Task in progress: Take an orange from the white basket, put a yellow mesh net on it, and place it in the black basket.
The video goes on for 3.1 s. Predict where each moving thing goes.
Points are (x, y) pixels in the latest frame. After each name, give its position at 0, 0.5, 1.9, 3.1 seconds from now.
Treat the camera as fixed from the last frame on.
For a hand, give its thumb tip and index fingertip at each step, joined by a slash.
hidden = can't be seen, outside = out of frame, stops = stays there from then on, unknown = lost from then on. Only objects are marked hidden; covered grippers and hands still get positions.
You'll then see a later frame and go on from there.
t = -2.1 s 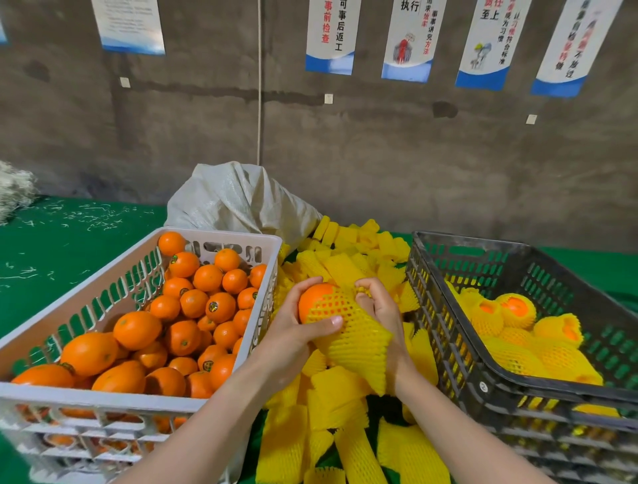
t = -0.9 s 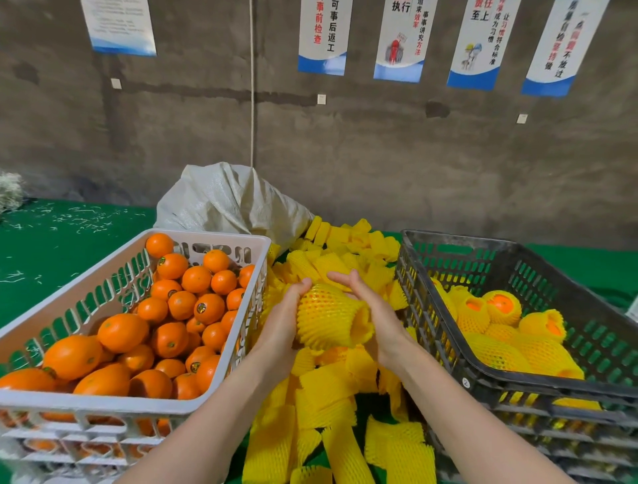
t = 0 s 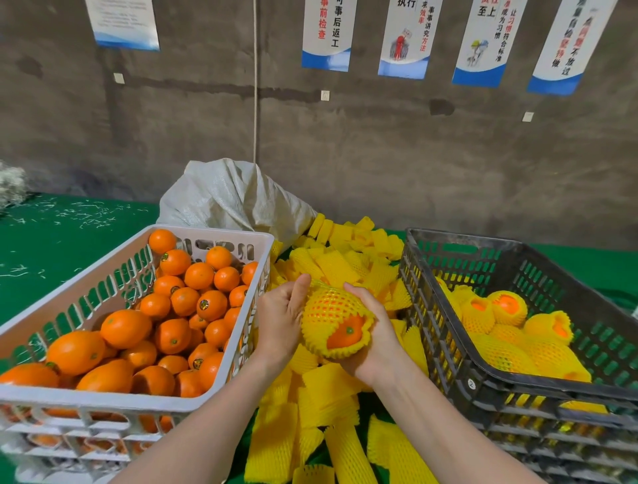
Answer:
orange: (334, 321) (343, 319) (350, 329) (474, 274)
yellow mesh net: (335, 321) (343, 322) (350, 332) (472, 274)
left hand: (308, 268)/(303, 309) (331, 281)/(348, 299) (347, 297)/(360, 309) (472, 317)/(478, 309)
right hand: (341, 286)/(321, 299) (354, 300)/(345, 276) (339, 306)/(353, 284) (454, 288)/(461, 260)

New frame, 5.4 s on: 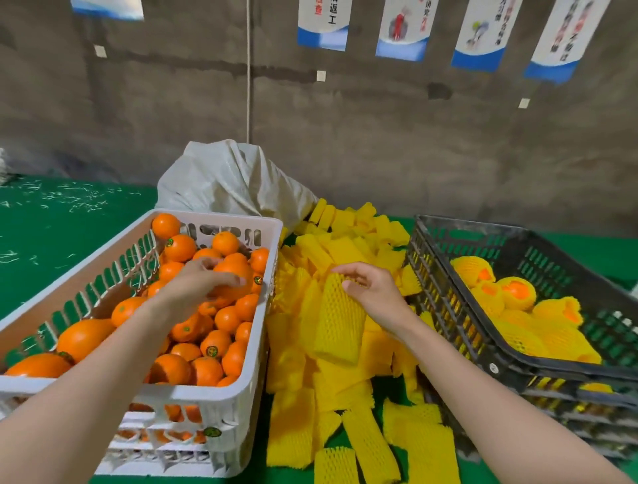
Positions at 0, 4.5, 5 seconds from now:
orange: (230, 278) (378, 313) (370, 316)
yellow mesh net: (340, 317) (378, 315) (370, 318)
left hand: (245, 284)/(236, 268) (380, 289)/(384, 306) (376, 283)/(353, 293)
right hand: (342, 280)/(328, 270) (401, 276)/(396, 294) (381, 308)/(376, 281)

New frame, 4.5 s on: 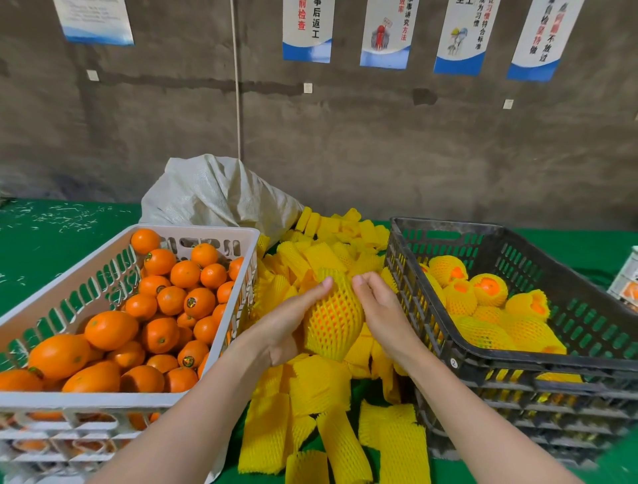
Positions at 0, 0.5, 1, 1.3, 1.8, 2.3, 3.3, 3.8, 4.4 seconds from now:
orange: (333, 314) (327, 318) (359, 311) (453, 287) (515, 254) hidden hidden hidden hidden
yellow mesh net: (333, 316) (327, 320) (359, 311) (452, 285) (511, 253) hidden hidden hidden hidden
yellow mesh net: hidden hidden hidden hidden hidden hidden (318, 385) (299, 330) (239, 291)
left hand: (334, 290)/(343, 307) (332, 285)/(318, 296) (341, 271)/(356, 293) (436, 246)/(431, 236) (485, 341)/(468, 330) (489, 338)/(471, 328) (286, 323)/(289, 315) (241, 317)/(244, 305) (246, 292)/(228, 286)
right hand: (352, 276)/(350, 294) (328, 308)/(329, 283) (342, 334)/(350, 280) (429, 297)/(444, 260) (503, 270)/(520, 242) (487, 270)/(491, 256) (315, 370)/(309, 357) (309, 319)/(309, 309) (242, 289)/(255, 281)

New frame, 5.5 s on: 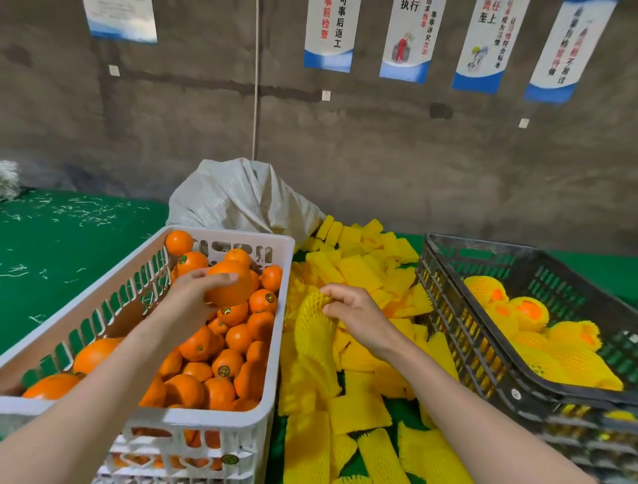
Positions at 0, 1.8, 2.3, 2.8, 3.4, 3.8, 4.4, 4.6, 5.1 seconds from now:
orange: (229, 283) (377, 303) (387, 314) (396, 325) (384, 313) (388, 315) (403, 327) (401, 332) (393, 329)
yellow mesh net: (315, 334) (393, 331) (392, 316) (401, 326) (387, 315) (391, 317) (402, 330) (400, 334) (392, 331)
right hand: (321, 305)/(307, 295) (391, 292)/(382, 291) (406, 276)/(392, 285) (413, 283)/(384, 295) (400, 283)/(381, 288) (402, 284)/(376, 289) (408, 282)/(398, 292) (401, 284)/(406, 304) (402, 301)/(399, 291)

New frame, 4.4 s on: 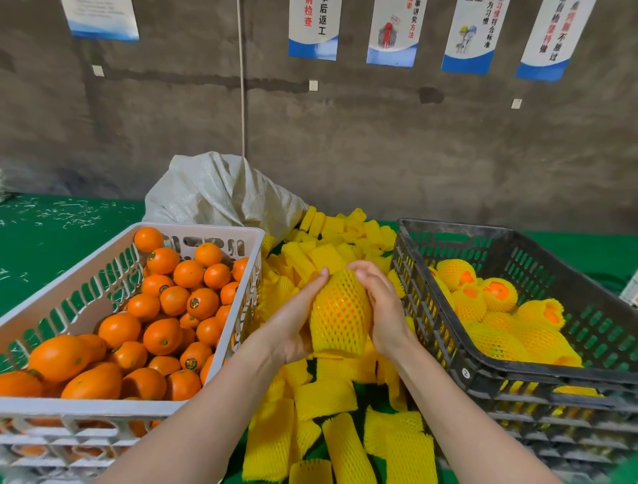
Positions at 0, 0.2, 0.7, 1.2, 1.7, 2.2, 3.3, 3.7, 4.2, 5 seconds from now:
orange: (341, 311) (340, 317) (335, 315) (413, 308) (550, 264) (537, 280) (533, 294) stops
yellow mesh net: (341, 314) (340, 319) (335, 317) (413, 308) (547, 263) (534, 280) (533, 293) stops
orange: (145, 385) (145, 385) (145, 385) (145, 385) (145, 385) (145, 385) (145, 385) (145, 385) (155, 383) (211, 272)
yellow mesh net: hidden hidden hidden hidden hidden hidden hidden (294, 314) (291, 310) (280, 304)
left hand: (333, 269)/(354, 291) (340, 275)/(356, 292) (333, 280)/(335, 297) (384, 266)/(392, 281) (507, 311)/(498, 301) (516, 331)/(495, 320) (239, 287)/(242, 299) (164, 292)/(171, 298) (121, 383)/(107, 379) (226, 297)/(201, 248)
right hand: (346, 267)/(340, 277) (344, 269)/(349, 288) (343, 286)/(343, 276) (379, 326)/(393, 276) (510, 275)/(530, 246) (519, 293)/(520, 261) (301, 327)/(291, 312) (289, 351)/(290, 335) (296, 300)/(307, 287) (299, 290)/(285, 281)

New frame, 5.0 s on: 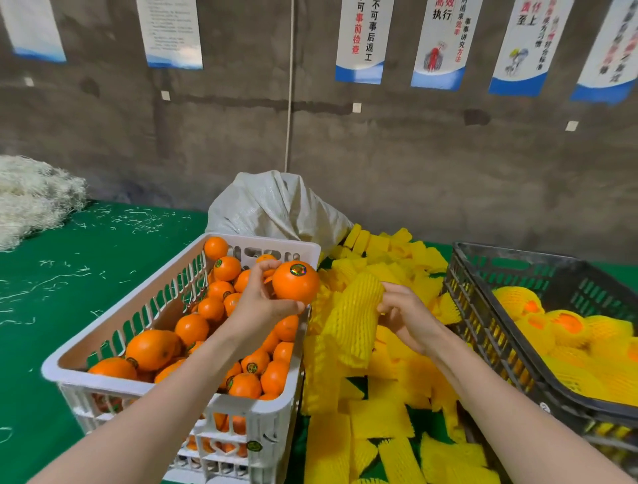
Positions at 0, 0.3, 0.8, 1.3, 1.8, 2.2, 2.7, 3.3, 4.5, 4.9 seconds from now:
orange: (295, 282) (344, 282) (386, 294) (403, 306) (413, 307) (426, 308) (415, 318) (407, 321) (419, 320) (425, 331)
yellow mesh net: (355, 317) (393, 356) (419, 356) (425, 362) (452, 336) (438, 333) (428, 320) (410, 333) (416, 328) (422, 339)
left hand: (306, 307)/(285, 259) (354, 279)/(343, 250) (380, 281)/(376, 265) (376, 275)/(401, 284) (443, 333)/(415, 282) (431, 304)/(435, 293) (396, 286)/(406, 291) (377, 282)/(383, 314) (411, 285)/(431, 319) (427, 296)/(435, 319)
right hand: (373, 306)/(361, 296) (377, 327)/(348, 317) (404, 310)/(403, 315) (434, 302)/(416, 310) (451, 280)/(445, 292) (452, 287)/(449, 296) (436, 284)/(443, 318) (420, 282)/(402, 292) (435, 286)/(421, 300) (436, 281)/(454, 314)

